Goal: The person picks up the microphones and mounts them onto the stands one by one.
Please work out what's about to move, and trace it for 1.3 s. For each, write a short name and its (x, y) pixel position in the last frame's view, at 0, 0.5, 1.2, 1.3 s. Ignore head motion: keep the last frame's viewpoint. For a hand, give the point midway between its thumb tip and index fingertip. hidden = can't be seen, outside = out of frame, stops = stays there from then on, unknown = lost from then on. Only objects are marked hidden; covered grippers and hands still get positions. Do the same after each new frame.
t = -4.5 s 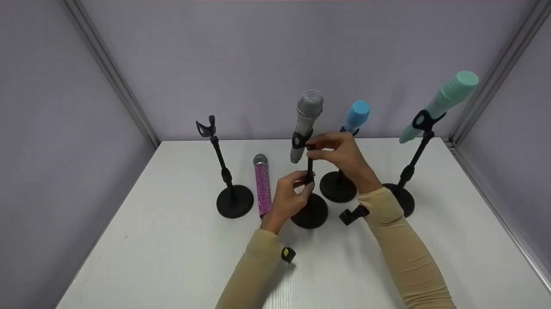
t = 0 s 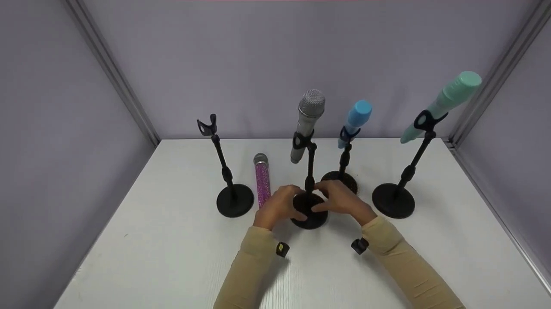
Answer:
right hand: (310, 200) (312, 210) stops

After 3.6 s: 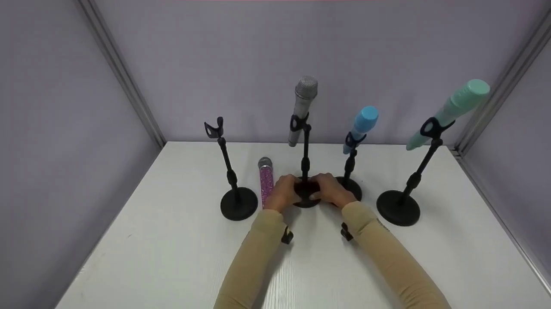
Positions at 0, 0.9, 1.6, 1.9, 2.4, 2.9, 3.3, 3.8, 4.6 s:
pink glitter microphone: (267, 188) (267, 188) (267, 188) (267, 188) (262, 189) (267, 200) (264, 201) (268, 199) (275, 181)
left hand: (301, 192) (284, 202) (223, 200) (223, 200) (221, 200) (221, 200) (229, 198) (234, 201) (243, 205)
right hand: (307, 189) (298, 194) (274, 187) (273, 184) (264, 186) (262, 198) (260, 193) (262, 189) (269, 171)

